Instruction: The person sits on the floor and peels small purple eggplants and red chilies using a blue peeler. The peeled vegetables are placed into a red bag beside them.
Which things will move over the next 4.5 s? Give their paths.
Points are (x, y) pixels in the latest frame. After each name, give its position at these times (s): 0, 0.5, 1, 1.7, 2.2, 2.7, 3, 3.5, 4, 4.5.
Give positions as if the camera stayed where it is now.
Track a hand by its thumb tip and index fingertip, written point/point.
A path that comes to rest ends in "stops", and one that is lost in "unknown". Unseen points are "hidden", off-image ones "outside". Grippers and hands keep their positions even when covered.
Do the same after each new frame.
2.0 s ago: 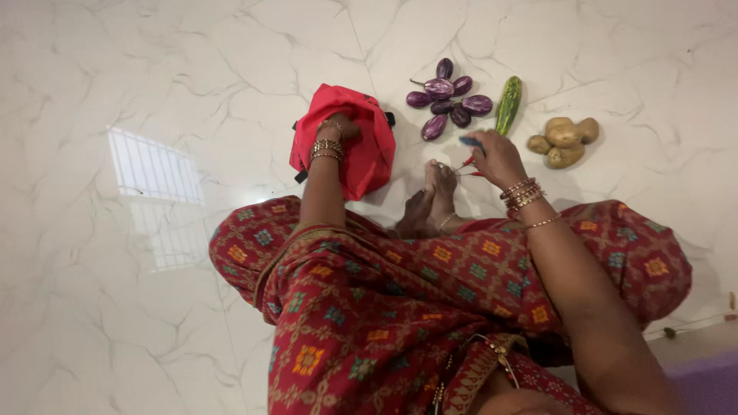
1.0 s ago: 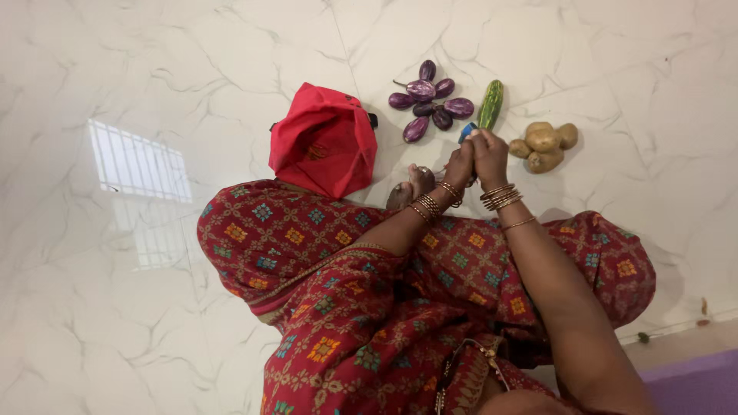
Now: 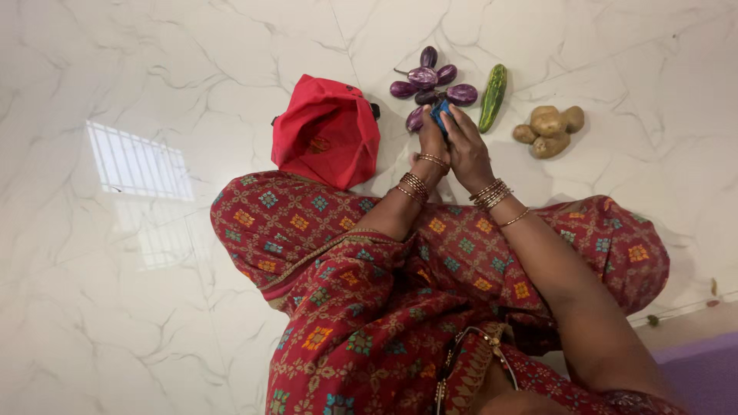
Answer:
blue cloth: (441, 114) (467, 107) (458, 112) (483, 110) (463, 116) (474, 122) (494, 110) (482, 105) (457, 124) (489, 117)
small red onion: hidden (462, 116) (448, 110) (472, 121) (452, 111) (456, 111) (464, 111) (486, 129) (481, 126) (477, 123)
left hand: (424, 108)/(444, 113) (447, 96)/(465, 117) (430, 94)/(454, 108) (461, 96)/(474, 117) (433, 97)/(461, 106) (441, 89)/(463, 101) (448, 91)/(470, 103) (475, 109)/(487, 135) (445, 121)/(458, 125) (462, 116)/(474, 110)
right hand: (449, 136)/(443, 111) (481, 120)/(471, 93) (467, 125)/(463, 99) (487, 115)/(484, 102) (470, 126)/(463, 109) (480, 125)/(474, 113) (499, 114)/(493, 99) (490, 109)/(481, 105) (458, 132)/(458, 114) (503, 113)/(488, 111)

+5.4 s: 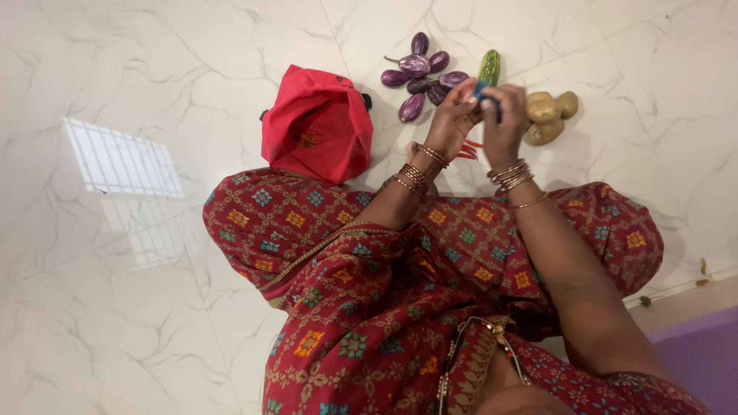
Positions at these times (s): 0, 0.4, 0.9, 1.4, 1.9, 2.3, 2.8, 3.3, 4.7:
blue cloth: (485, 97) (494, 95) (468, 110) (501, 100) (490, 101) (486, 100) stops
small red onion: (468, 95) (482, 105) (453, 94) (479, 105) (475, 109) (470, 109) stops
left hand: (472, 100)/(474, 80) (481, 118)/(483, 86) (449, 103)/(447, 77) (471, 105)/(481, 86) (466, 105)/(472, 94) (461, 109)/(463, 95) (461, 114)/(470, 92) stops
right hand: (486, 100)/(489, 93) (499, 91)/(496, 89) (464, 114)/(463, 102) (495, 99)/(493, 87) (486, 99)/(483, 89) stops

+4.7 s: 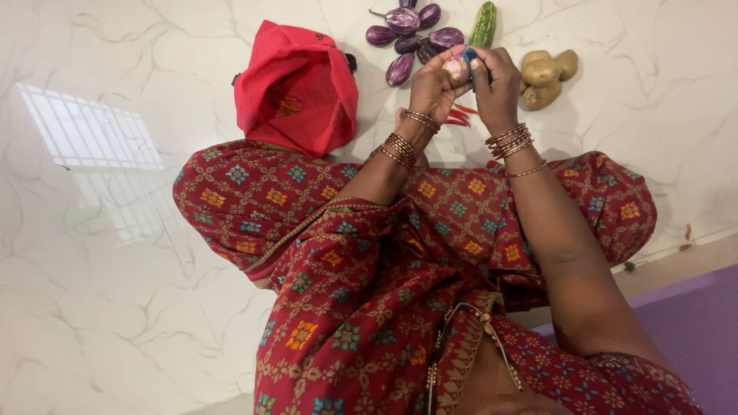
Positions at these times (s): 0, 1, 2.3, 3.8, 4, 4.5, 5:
blue cloth: (474, 60) (492, 54) (476, 50) (491, 75) stops
small red onion: (457, 70) (462, 60) (462, 61) (465, 53) (466, 52) (460, 56) (460, 62)
left hand: (451, 74)/(461, 49) (452, 71)/(465, 37) (450, 52)/(462, 56) (454, 52)/(455, 39) (452, 50)/(456, 39) (439, 48)/(461, 46) (442, 47)/(463, 42)
right hand: (475, 62)/(471, 49) (487, 53)/(488, 38) (477, 67)/(471, 58) (484, 52)/(484, 56) stops

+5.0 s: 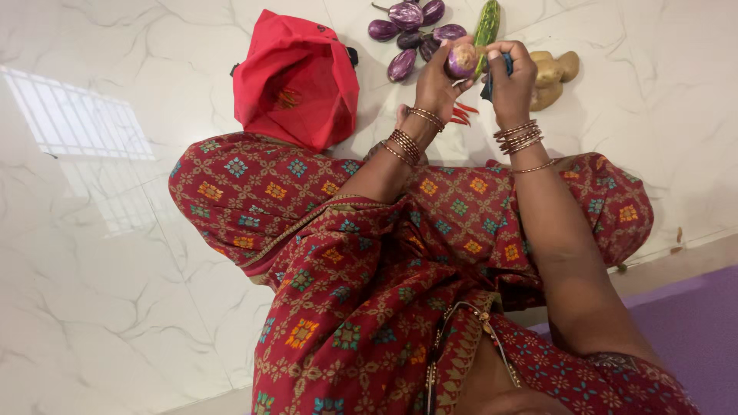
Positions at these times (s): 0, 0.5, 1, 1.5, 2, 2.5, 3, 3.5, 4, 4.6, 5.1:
left hand: (445, 44)/(466, 40) (446, 46)/(465, 42) (445, 44)/(462, 42) (445, 46)/(458, 40) (440, 43)/(455, 46) stops
right hand: (493, 51)/(489, 53) (472, 64)/(481, 53) (479, 61)/(482, 55) (479, 63)/(484, 64) (480, 63)/(483, 64) (478, 64)/(482, 65) (476, 65)/(483, 65) (475, 66)/(483, 65) (475, 66)/(482, 66) (472, 64)/(481, 65) (480, 61)/(483, 63)

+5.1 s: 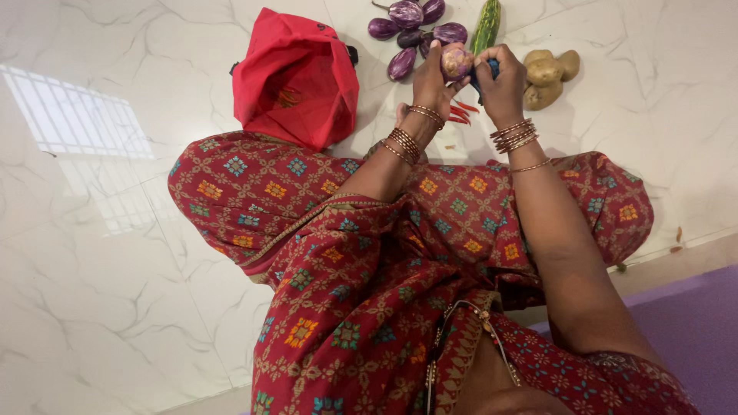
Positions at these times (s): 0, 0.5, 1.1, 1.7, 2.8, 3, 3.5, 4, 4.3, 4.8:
blue cloth: (489, 70) (488, 70) (489, 69) (491, 68) (474, 55) (455, 48) (484, 48) (480, 45) (477, 42) (483, 49)
small red onion: (455, 61) (454, 62) (462, 63) (462, 63) hidden hidden (485, 72) (481, 62) (472, 59) (470, 51)
left hand: (436, 42)/(457, 46) (436, 43)/(455, 46) (453, 44)/(469, 51) (451, 43)/(466, 48) (473, 64)/(481, 56) (447, 51)/(458, 46) (479, 56)/(491, 59) (461, 45)/(482, 61) (458, 43)/(460, 58) (484, 60)/(461, 41)
right hand: (480, 60)/(483, 62) (475, 63)/(477, 56) (477, 68)/(482, 57) (478, 62)/(487, 54) (485, 57)/(475, 38) (455, 70)/(464, 33) (510, 42)/(475, 37) (509, 44)/(477, 40) (487, 57)/(473, 48) (463, 73)/(481, 36)

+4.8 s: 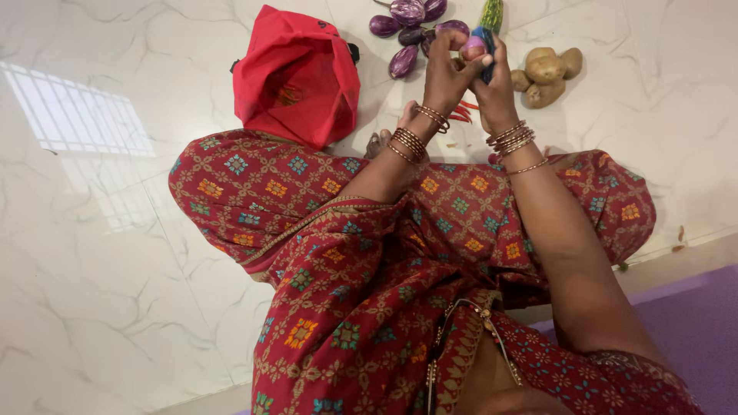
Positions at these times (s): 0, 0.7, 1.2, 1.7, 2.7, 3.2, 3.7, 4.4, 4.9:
blue cloth: (485, 46) (548, 15) (534, 35) (539, 10) (480, 23) (469, 45) (477, 53) (483, 45) (422, 38)
small red onion: (473, 48) (541, 24) (531, 38) (521, 37) stops
red fabric bag: (296, 77) (296, 77) (296, 77) (293, 81) (326, 73) (313, 77) (294, 83) (317, 71) (317, 71)
small bunch of red chilies: hidden hidden hidden hidden hidden hidden hidden (339, 32) (396, 40)
left hand: (486, 57)/(463, 38) (454, 40)/(459, 28) (455, 48)/(458, 13) (260, 79)/(247, 67) (278, 74)/(263, 47) (321, 97)/(318, 94) (303, 69)/(298, 68) (330, 29)/(331, 21) (391, 39)/(387, 31)
right hand: (465, 71)/(484, 33) (533, 41)/(552, 7) (545, 45)/(537, 31) (546, 5)/(542, 1) (491, 31)/(489, 31) (465, 41)/(480, 44) (479, 52)/(489, 59) (488, 41)/(495, 40) (427, 31)/(413, 29)

